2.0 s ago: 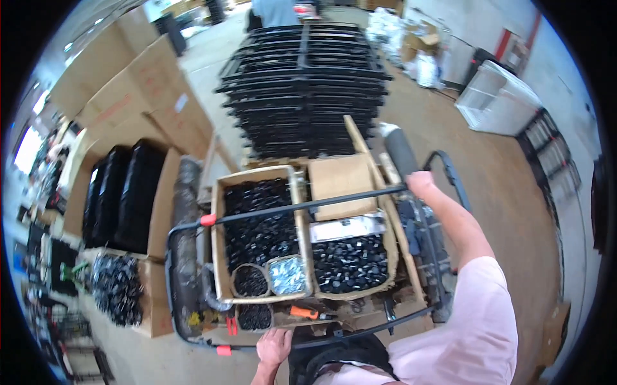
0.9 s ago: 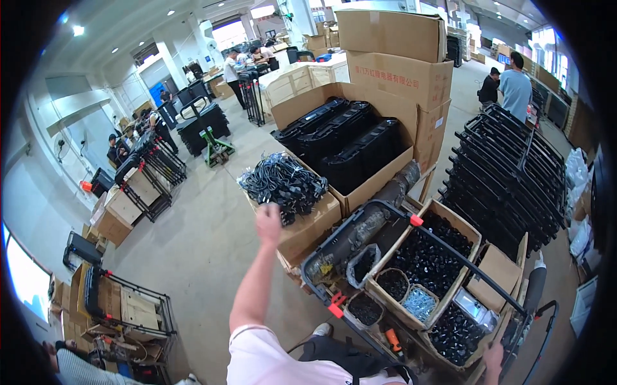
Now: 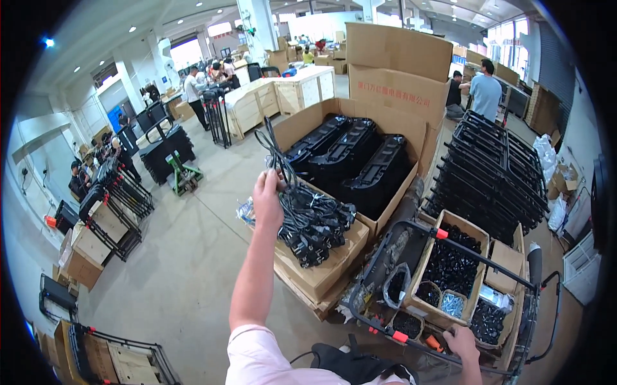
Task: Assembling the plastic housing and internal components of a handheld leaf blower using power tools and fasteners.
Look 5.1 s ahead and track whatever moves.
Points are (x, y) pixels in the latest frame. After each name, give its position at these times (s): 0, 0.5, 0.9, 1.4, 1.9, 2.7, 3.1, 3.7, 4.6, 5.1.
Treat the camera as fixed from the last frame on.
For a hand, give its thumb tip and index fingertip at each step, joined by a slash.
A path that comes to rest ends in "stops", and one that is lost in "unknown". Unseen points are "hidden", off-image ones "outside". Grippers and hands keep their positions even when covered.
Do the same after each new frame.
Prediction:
black power cord with colored wire ends: (275, 164) (322, 171) (428, 231) (468, 284) (460, 314) (474, 344) (433, 366) (383, 375) (357, 361) (351, 346)
left hand: (272, 172)/(280, 175) (330, 181)/(332, 176) (425, 253)/(421, 255) (454, 302)/(446, 315) (430, 340)/(421, 348) (452, 314)/(457, 309) (426, 346)/(439, 329) (376, 340)/(390, 342) (354, 340)/(360, 343) (358, 327)/(360, 332)
right hand: (447, 335)/(450, 334) (437, 327)/(440, 326) (462, 275)/(454, 270) (506, 257)/(498, 260) (530, 262)/(522, 267) (487, 336)/(478, 355) (441, 365)/(428, 378) (396, 376)/outside (359, 366)/(355, 374) (354, 349)/(350, 354)

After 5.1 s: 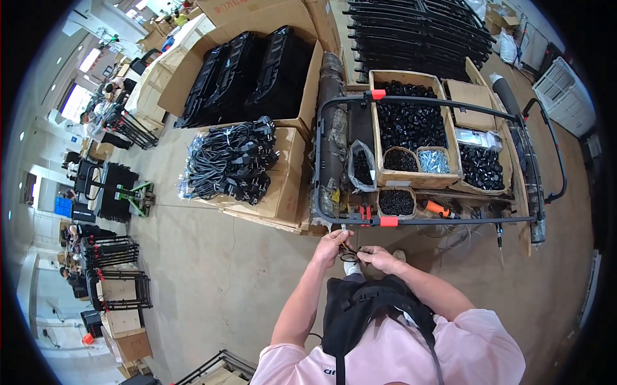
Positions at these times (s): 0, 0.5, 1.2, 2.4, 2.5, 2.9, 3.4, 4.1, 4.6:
black power cord with colored wire ends: (352, 253) (352, 252) (340, 253) (338, 240) (339, 240) (342, 229) (342, 229) (345, 226) (351, 230)
left hand: (346, 231)/(351, 234) (346, 228)/(352, 232) (348, 262)/(351, 262) (341, 250)/(347, 252) (340, 246)/(345, 247) (341, 229)/(344, 232) (341, 228)/(344, 230) (345, 230)/(347, 232) (346, 228)/(348, 224)
right hand: (357, 254)/(357, 261) (357, 253)/(357, 260) (347, 239)/(352, 246) (346, 168)/(349, 172) (347, 163)/(348, 168) (338, 183)/(345, 192) (329, 186)/(333, 184) (364, 174)/(366, 175) (367, 184)/(368, 184)

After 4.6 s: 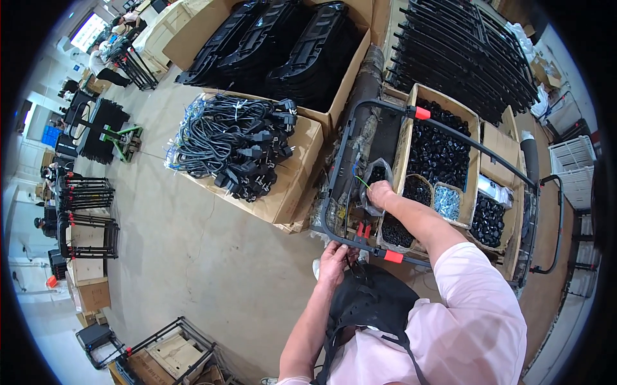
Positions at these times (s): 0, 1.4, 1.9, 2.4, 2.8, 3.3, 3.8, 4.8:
black power cord with colored wire ends: (349, 248) (344, 248) (341, 253) (341, 256) (335, 258) (329, 259) (324, 260) (322, 260)
left hand: (345, 245)/(348, 240) (343, 245)/(342, 251) (342, 243)/(341, 243) (341, 249)/(342, 252) (336, 260)/(337, 262) (329, 262)/(332, 257) (328, 260)/(333, 258) (325, 259)/(330, 261)
right hand: (374, 198)/(375, 197) (395, 262)/(396, 256) (348, 247)/(343, 243) (347, 251)/(340, 249) (338, 259)/(335, 251) (336, 255)/(334, 251) (330, 262)/(326, 257) (329, 262)/(329, 257)

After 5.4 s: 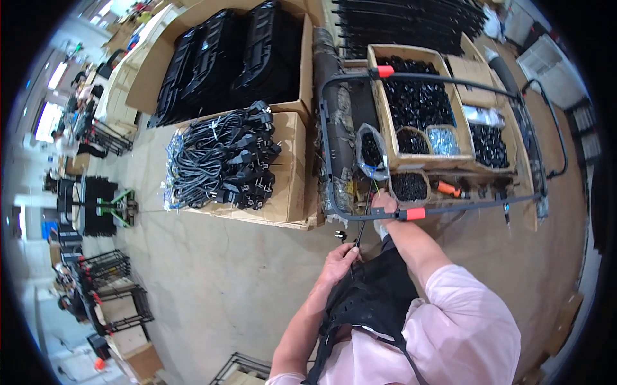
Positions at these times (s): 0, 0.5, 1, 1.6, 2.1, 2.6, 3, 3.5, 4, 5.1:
black power cord with colored wire ends: (358, 243) (354, 232) (345, 230) (339, 225) (344, 212) (345, 215) (342, 213) (346, 231) (355, 236) hidden
red-handled pliers: (380, 199) (382, 254) (373, 254) (371, 257) (366, 252) (366, 246) (356, 248) (365, 245) (383, 222) (371, 202)
left hand: (353, 251)/(357, 251) (356, 240)/(361, 239) (351, 237)/(357, 238) (348, 234)/(353, 233) (355, 201)/(341, 204) (360, 198)/(348, 201) (357, 195)/(345, 199) (357, 195)/(346, 200) (348, 185)/(342, 184) (321, 164)/(308, 153)
right hand: (367, 202)/(375, 197) (381, 264)/(384, 245) (378, 268)/(376, 239) (370, 274)/(372, 238) (362, 260)/(364, 235) (357, 253)/(363, 233) (355, 261)/(364, 230) (372, 263)/(372, 243) (373, 228)/(380, 223) (404, 188)/(399, 184)

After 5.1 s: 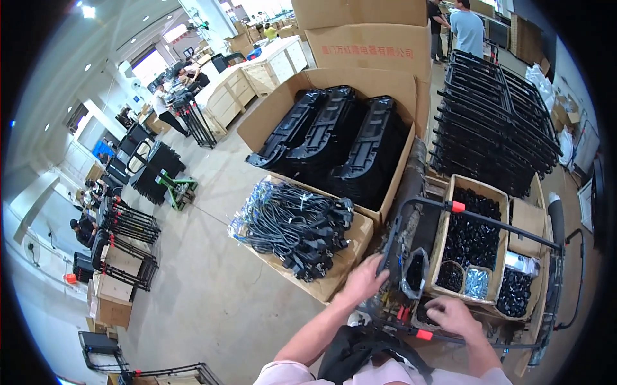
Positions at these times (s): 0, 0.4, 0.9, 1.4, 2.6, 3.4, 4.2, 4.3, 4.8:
black vented plastic cover: (287, 128) (282, 126) (272, 102) (378, 225) (400, 258) (393, 253) (401, 258) (402, 260) (399, 254)
left hand: (380, 269)/(374, 254) (274, 162)/(265, 155) (252, 133)/(251, 135) (365, 291)/(365, 271) (372, 306)/(366, 292) (367, 313)/(361, 299) (372, 314)/(366, 299) (371, 312)/(365, 297) (382, 301)/(377, 286)
right hand: (431, 317)/(429, 311) (416, 344)/(420, 336) (404, 338)/(411, 328) (410, 265)/(413, 253) (446, 193)/(447, 192) (419, 201)/(420, 200) (435, 186)/(437, 186) (433, 180)/(436, 179) (461, 337)/(461, 335)

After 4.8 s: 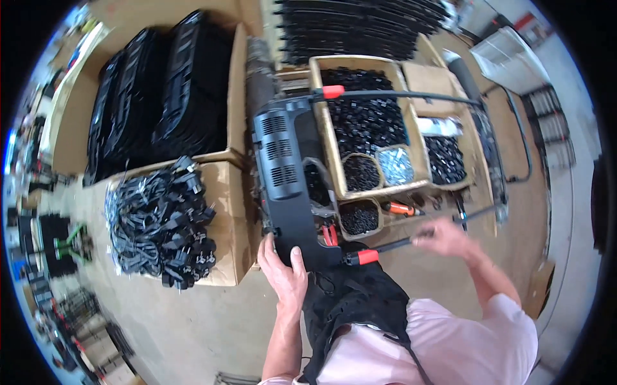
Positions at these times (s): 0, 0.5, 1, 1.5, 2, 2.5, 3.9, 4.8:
orange pneumatic screwdriver: (402, 209) (402, 209) (402, 209) (406, 209) (429, 249) (468, 241) (330, 148) (296, 166)
left hand: (296, 249)/(280, 236) (352, 226)/(365, 225) (346, 231)/(355, 225) (355, 215)/(355, 220) (371, 211)/(372, 219) (374, 213)/(380, 212) (281, 195)/(290, 188) (284, 213)/(271, 201)
right hand: (414, 243)/(412, 238) (390, 293)/(386, 290) (388, 224)/(384, 227) (392, 203)/(389, 208) (413, 247)/(413, 240) (446, 246)/(455, 221) (309, 168)/(310, 131) (283, 189)/(277, 156)

